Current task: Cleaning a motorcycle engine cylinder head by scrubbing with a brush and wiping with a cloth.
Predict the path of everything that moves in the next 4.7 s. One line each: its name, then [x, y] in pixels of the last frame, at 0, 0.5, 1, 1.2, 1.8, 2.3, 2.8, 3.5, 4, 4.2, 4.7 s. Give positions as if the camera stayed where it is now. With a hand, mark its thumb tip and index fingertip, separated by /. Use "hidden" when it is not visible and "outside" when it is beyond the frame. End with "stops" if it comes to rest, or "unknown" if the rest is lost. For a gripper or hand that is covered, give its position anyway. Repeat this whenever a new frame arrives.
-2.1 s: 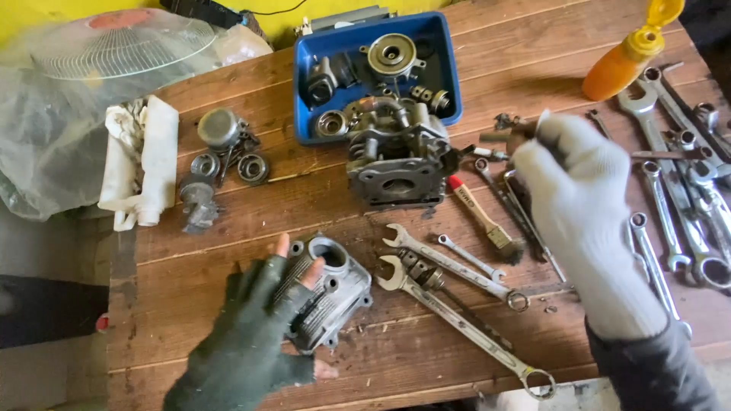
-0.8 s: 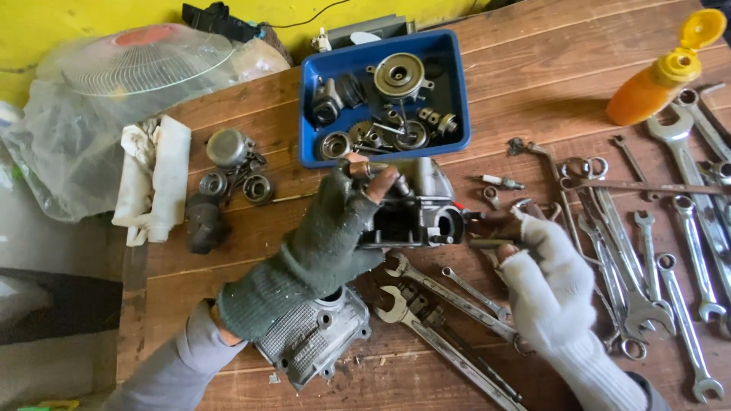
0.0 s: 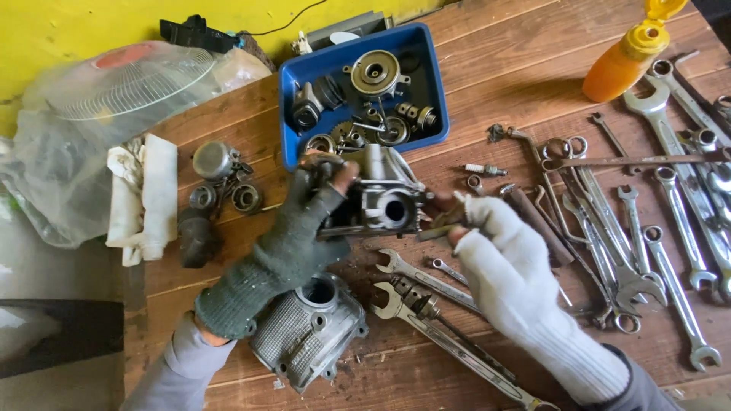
finned metal cylinder head: [368, 194] [348, 199] [345, 206] [354, 205] [383, 190] [373, 185] [368, 184] [361, 192] [360, 198] [360, 208] [359, 214]
small thin metal scraper: [440, 232] [429, 228] [429, 227] [434, 222] [425, 196] [428, 196] [423, 199] [430, 211] [430, 218] [433, 234] [432, 244]
left hand: [352, 244]/[354, 172] [334, 231]/[318, 174] [323, 234]/[311, 191] [336, 240]/[327, 183] [377, 223]/[369, 144] [354, 240]/[337, 164] [354, 236]/[344, 163] [365, 238]/[335, 178] [361, 251]/[328, 187] [356, 249]/[323, 198] [355, 265]/[326, 189]
right hand: [458, 246]/[444, 221] [448, 237]/[432, 214] [445, 235]/[433, 209] [451, 229]/[438, 205] [442, 204]/[431, 190] [447, 204]/[436, 189] [442, 204]/[433, 191] [439, 208]/[428, 199] [444, 222]/[437, 210] [445, 240]/[438, 225] [445, 247]/[439, 243]

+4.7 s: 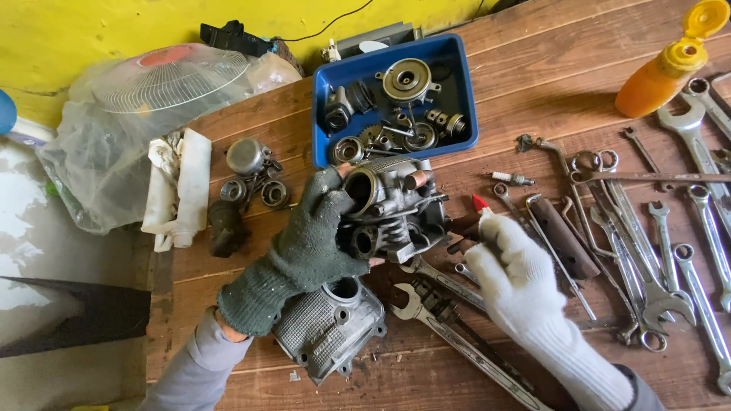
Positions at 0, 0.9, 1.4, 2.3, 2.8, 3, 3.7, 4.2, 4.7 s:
finned metal cylinder head: [391, 211] [388, 209] [386, 201] [403, 220] [392, 220] [396, 218] [391, 202] [397, 197] [397, 194]
small thin metal scraper: [460, 245] [458, 237] [462, 238] [440, 232] [446, 229] [440, 225] [426, 198] [434, 171] [421, 149]
left hand: [383, 261]/[361, 185] [373, 256]/[348, 205] [376, 243]/[353, 189] [363, 222]/[391, 195] [387, 277]/[368, 167] [393, 268]/[377, 169] [381, 256]/[371, 154] [386, 249]/[377, 162] [381, 236]/[376, 161]
right hand: [474, 249]/[468, 245] [470, 245]/[464, 234] [470, 242]/[469, 233] [440, 235]/[434, 226] [446, 232]/[439, 211] [446, 228]/[436, 206] [444, 198]/[436, 188] [450, 170]/[437, 156] [439, 144]/[428, 141]

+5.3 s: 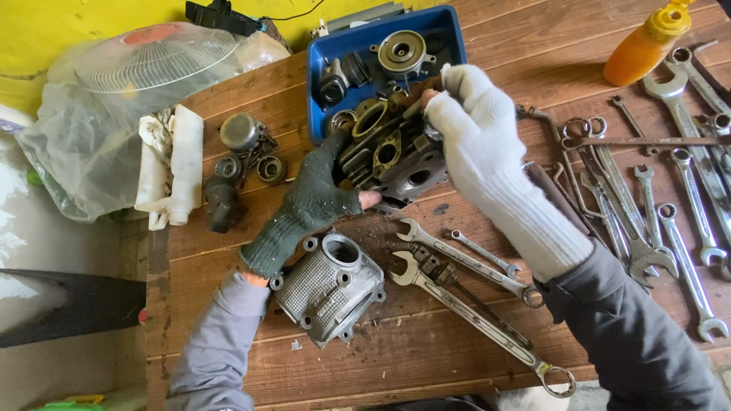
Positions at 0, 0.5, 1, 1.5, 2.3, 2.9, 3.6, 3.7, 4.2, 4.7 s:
finned metal cylinder head: [394, 152] [423, 174] [435, 191] [431, 181] [430, 195] [438, 182] [439, 199] [442, 196] [448, 194] [409, 198]
small thin metal scraper: [418, 106] [488, 146] [513, 178] [513, 193] [521, 178] [517, 178] hidden hidden hidden hidden
left hand: [381, 195]/[372, 126] [402, 236]/[397, 130] [396, 244]/[426, 146] [388, 222]/[425, 144] [398, 257]/[405, 129] [410, 247]/[411, 116] [403, 174]/[427, 120] [414, 176]/[423, 118] [429, 173]/[437, 138] [388, 168]/[389, 143]
right hand: [434, 98]/[427, 100] [503, 142]/[505, 132] [517, 172]/[520, 169] [513, 207]/[509, 188] [522, 189]/[525, 172] [530, 176]/[529, 170] [507, 146]/[508, 139] [508, 144]/[510, 136] [482, 128]/[493, 121] [436, 129]/[440, 119]

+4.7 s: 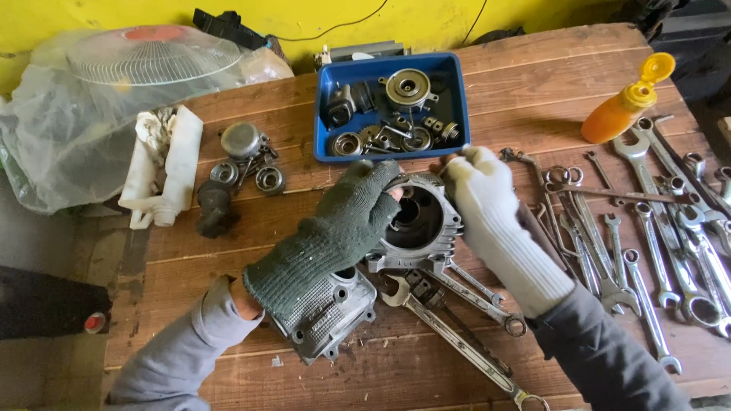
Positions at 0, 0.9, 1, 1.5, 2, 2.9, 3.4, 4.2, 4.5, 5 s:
finned metal cylinder head: [413, 219] [410, 216] [410, 216] [406, 215] [406, 214] [401, 211] [401, 206] [413, 184] [415, 178] [428, 164]
small thin metal scraper: hidden [426, 197] hidden hidden hidden hidden hidden [448, 265] [443, 243] [456, 234]
left hand: [399, 189]/[400, 166] [395, 194]/[400, 169] [394, 193]/[400, 172] [391, 179]/[397, 180] [392, 179]/[397, 174] [388, 180]/[397, 164] [379, 177]/[400, 170] [393, 151]/[393, 168] [397, 145]/[396, 155] [414, 135]/[410, 136]
right hand: [445, 159]/[447, 151] [430, 198]/[436, 197] [426, 195]/[433, 198] [441, 182]/[439, 209] [430, 176]/[438, 193] [419, 177]/[431, 186] [444, 188]/[450, 221] [456, 270]/[452, 255] [453, 249]/[452, 229] [472, 241]/[473, 227]

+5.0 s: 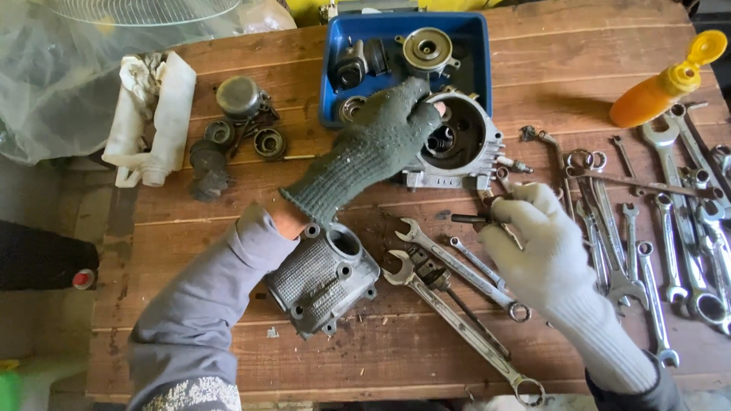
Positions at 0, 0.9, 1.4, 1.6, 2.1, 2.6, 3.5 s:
small thin metal scraper: [472, 218] [484, 273] [447, 340] [428, 338] [356, 278] hidden hidden
left hand: [438, 104]/[432, 106] [369, 304]/[357, 208] [315, 298]/[319, 224] [300, 280]/[306, 219] [306, 283]/[317, 221] [307, 283]/[314, 222] [307, 286]/[322, 224]
right hand: [489, 227]/[492, 212] [503, 288]/[510, 269] [466, 358]/[476, 345] [450, 354]/[460, 345] [369, 292]/[378, 278] [336, 259]/[349, 276] [327, 263]/[347, 279]

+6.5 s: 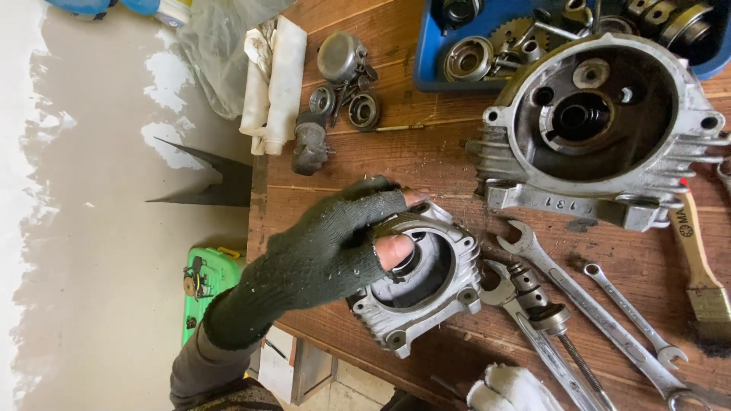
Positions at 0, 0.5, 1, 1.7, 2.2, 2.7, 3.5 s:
textured silver cylinder head cover: [415, 277] [416, 282] [416, 290] [404, 291] [405, 288] [404, 289] [401, 298]
left hand: [400, 242]/[421, 198] [405, 249]/[425, 201] [405, 264]/[426, 208] [397, 267]/[417, 213] [397, 265]/[415, 211] [394, 267]/[412, 218] [391, 274]/[410, 221]

